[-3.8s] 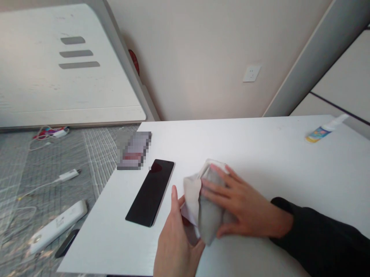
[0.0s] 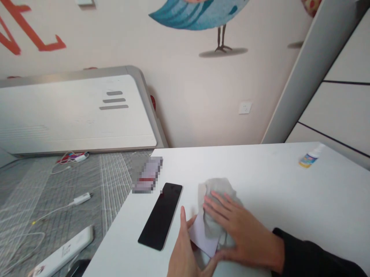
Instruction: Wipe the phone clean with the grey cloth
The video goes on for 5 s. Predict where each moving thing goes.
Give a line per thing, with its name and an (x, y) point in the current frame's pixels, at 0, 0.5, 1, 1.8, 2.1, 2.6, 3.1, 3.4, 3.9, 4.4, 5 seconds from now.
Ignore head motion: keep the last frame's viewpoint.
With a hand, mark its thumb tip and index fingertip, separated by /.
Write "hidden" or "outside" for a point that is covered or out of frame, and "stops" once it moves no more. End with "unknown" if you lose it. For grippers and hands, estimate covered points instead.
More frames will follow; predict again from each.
grey cloth: (217, 204) (217, 208) (216, 213) (220, 194) (219, 195) (211, 211) (209, 225) (207, 221) (209, 227) (216, 223) (274, 178)
lilac smartphone: (208, 227) (207, 233) (206, 240) (210, 220) (209, 219) (209, 226) (213, 218) (213, 217) (213, 217) (210, 220) (209, 219)

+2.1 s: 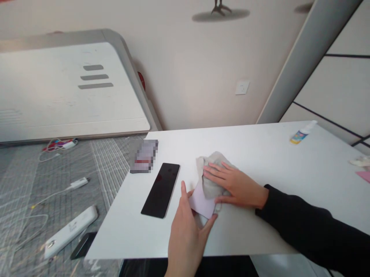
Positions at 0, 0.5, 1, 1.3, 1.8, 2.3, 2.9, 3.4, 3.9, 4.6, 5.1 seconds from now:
grey cloth: (215, 172) (208, 186) (206, 198) (204, 195) (207, 199) (213, 196) (267, 155) stops
lilac smartphone: (206, 194) (206, 199) (210, 192) (210, 192) (210, 192) (207, 195) (206, 193) (208, 195) (212, 202) (218, 193) (210, 207)
left hand: (209, 214)/(181, 185) (209, 215)/(181, 186) (209, 216)/(181, 186) (208, 215)/(180, 186) (207, 217)/(178, 186) (209, 215)/(178, 185) (207, 212)/(178, 185) (195, 207)/(193, 194) (214, 219)/(187, 191) (225, 240)/(229, 211) (209, 227)/(197, 199)
right hand: (211, 225)/(199, 186) (215, 226)/(199, 190) (219, 239)/(197, 199) (218, 239)/(198, 200) (222, 251)/(197, 202) (227, 210)/(215, 203) (232, 176)/(216, 163) (222, 191)/(212, 176) (220, 178)/(212, 172) (226, 169)/(218, 164) (217, 185)/(208, 176)

